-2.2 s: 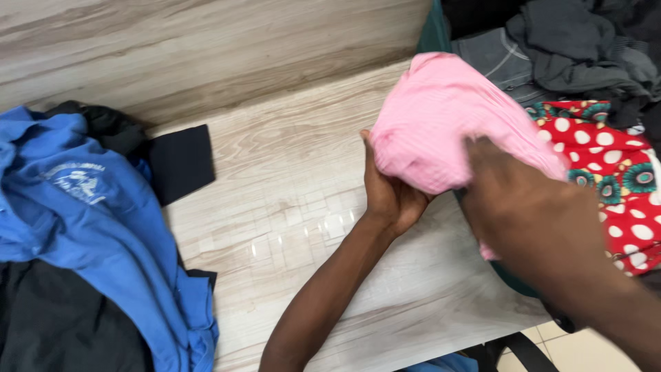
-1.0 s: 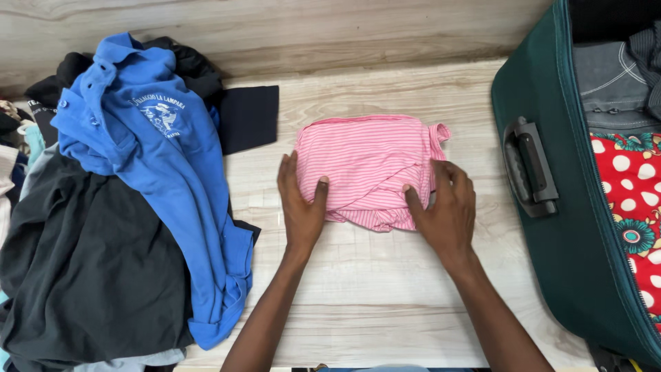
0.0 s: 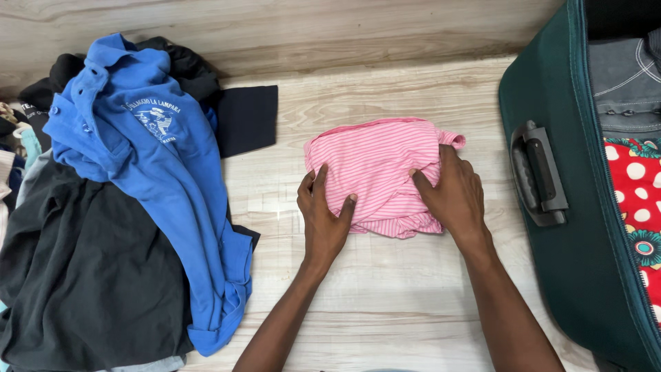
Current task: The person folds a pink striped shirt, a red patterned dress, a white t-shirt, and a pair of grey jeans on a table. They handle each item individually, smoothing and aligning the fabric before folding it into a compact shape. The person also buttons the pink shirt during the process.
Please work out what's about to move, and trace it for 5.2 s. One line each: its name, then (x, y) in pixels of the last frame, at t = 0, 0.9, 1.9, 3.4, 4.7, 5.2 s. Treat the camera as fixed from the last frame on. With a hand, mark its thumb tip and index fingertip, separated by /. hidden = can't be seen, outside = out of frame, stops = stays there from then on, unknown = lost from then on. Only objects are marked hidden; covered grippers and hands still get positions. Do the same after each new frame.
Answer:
pink striped shirt: (376, 176) (377, 176) (353, 140) (372, 140) (367, 142) (376, 122)
left hand: (356, 198)/(325, 166) (356, 196)/(324, 164) (378, 169)/(347, 137) (410, 172)/(391, 117) (376, 142)/(375, 130) (316, 132)/(337, 110)
right hand: (412, 173)/(433, 158) (409, 174)/(433, 153) (374, 149)/(372, 107) (408, 127)/(407, 96) (399, 117)/(395, 93) (390, 122)/(395, 70)

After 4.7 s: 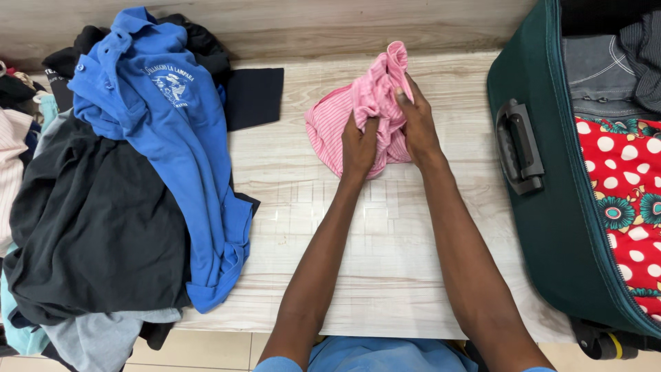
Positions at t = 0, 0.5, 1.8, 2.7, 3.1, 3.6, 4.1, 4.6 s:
pink striped shirt: (367, 116) (376, 91) (351, 120) (347, 126) (346, 127) (361, 123) (357, 126) (373, 116)
left hand: (375, 116)/(375, 106) (320, 103)/(340, 84) (312, 135)/(263, 96) (326, 134)/(307, 119) (325, 133)/(309, 116) (331, 119)/(330, 116) (315, 112)/(311, 103) (272, 127)/(263, 116)
right hand: (397, 90)/(394, 71) (388, 86)/(395, 39) (386, 123)/(382, 103) (340, 134)/(316, 104) (377, 111)/(386, 91) (367, 117)/(366, 108) (364, 118)/(368, 101) (446, 103)/(462, 84)

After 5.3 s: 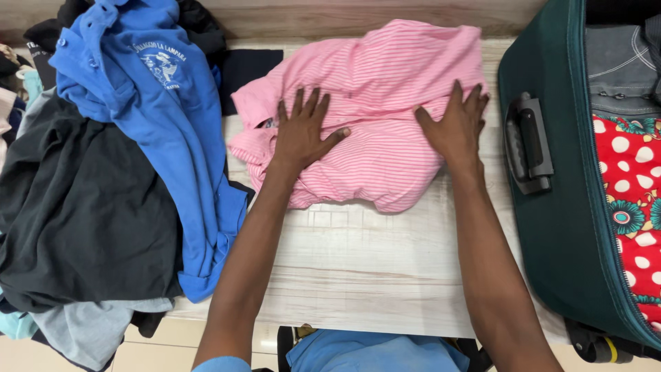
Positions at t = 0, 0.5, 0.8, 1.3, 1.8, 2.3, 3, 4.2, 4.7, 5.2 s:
pink striped shirt: (370, 116) (360, 110) (358, 120) (364, 120) (371, 128) (369, 128) (362, 128) (355, 121) (368, 120) (369, 117)
left hand: (351, 133)/(326, 92) (343, 130)/(308, 89) (342, 131)/(309, 91) (339, 131)/(310, 92) (333, 131)/(307, 92) (332, 139)/(304, 91) (331, 144)/(304, 92) (329, 145)/(306, 95) (327, 141)/(301, 92) (327, 140)/(299, 90)
right hand: (416, 114)/(463, 80) (447, 98)/(437, 102) (415, 140)/(417, 106) (444, 118)/(447, 107) (452, 145)/(474, 111) (462, 159)/(468, 115) (443, 160)/(450, 112) (431, 89)/(419, 79) (481, 87)/(498, 34) (423, 156)/(448, 130)

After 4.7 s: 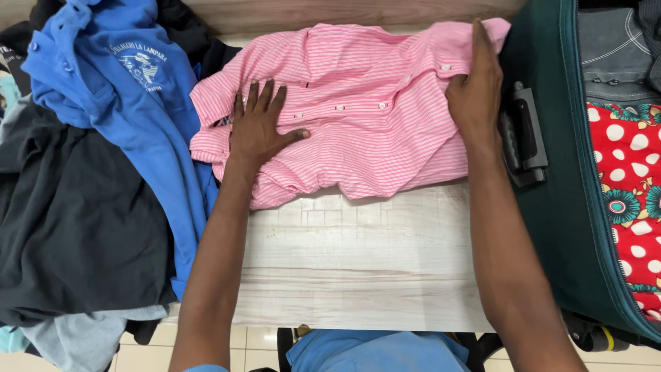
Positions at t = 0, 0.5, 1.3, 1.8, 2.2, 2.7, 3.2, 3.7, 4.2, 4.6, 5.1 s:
left hand: (310, 134)/(281, 84) (309, 134)/(279, 83) (306, 133)/(277, 84) (306, 132)/(277, 83) (302, 134)/(275, 83) (294, 130)/(280, 89) (294, 123)/(270, 117) (229, 107)/(226, 96) (228, 117)/(226, 101) (249, 113)/(243, 107) (260, 108)/(256, 91)
right hand: (464, 75)/(480, 20) (407, 148)/(430, 120) (450, 140)/(462, 112) (425, 151)/(453, 145) (474, 123)/(473, 106) (450, 153)/(487, 105) (309, 126)/(309, 109) (301, 120)/(304, 109) (262, 121)/(267, 105) (262, 115)/(263, 112) (271, 101)/(272, 103)

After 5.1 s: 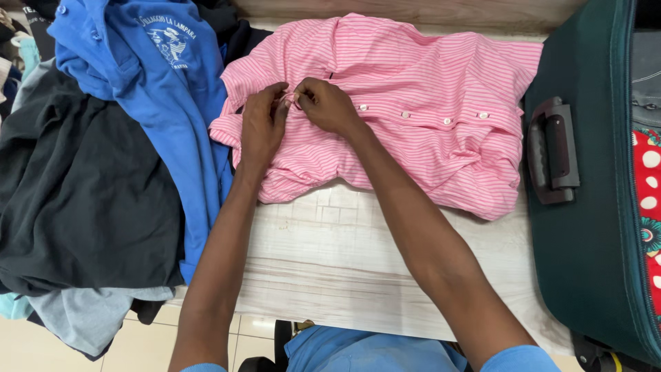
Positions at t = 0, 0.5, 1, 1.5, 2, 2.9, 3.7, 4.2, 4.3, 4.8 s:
left hand: (286, 103)/(284, 85) (290, 102)/(279, 76) (294, 103)/(264, 70) (301, 105)/(298, 97) (322, 121)/(320, 103) (323, 113)/(321, 107) (316, 119)/(314, 110) (348, 125)/(342, 113) (350, 126)/(345, 115) (365, 122)/(354, 109)
right hand: (298, 97)/(297, 99) (300, 98)/(301, 101) (302, 94)/(305, 93) (325, 79)/(327, 73) (334, 119)/(336, 110) (332, 108)/(336, 105) (340, 94)/(340, 88) (369, 124)/(369, 109) (367, 127)/(366, 112) (372, 116)/(372, 112)

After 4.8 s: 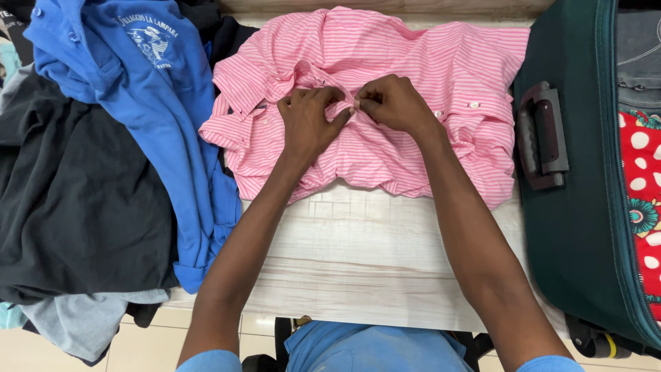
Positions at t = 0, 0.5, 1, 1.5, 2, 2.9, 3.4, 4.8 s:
left hand: (352, 112)/(340, 98) (354, 107)/(348, 96) (351, 104)/(347, 98) (334, 115)/(337, 102) (363, 118)/(353, 83) (379, 105)/(372, 104) (370, 120)/(368, 113) (398, 117)/(392, 108)
right hand: (359, 105)/(358, 101) (360, 96)/(363, 99) (362, 93)/(364, 92) (376, 73)/(378, 70) (385, 122)/(387, 101) (386, 101)/(389, 103) (391, 95)/(392, 89) (407, 110)/(408, 105)

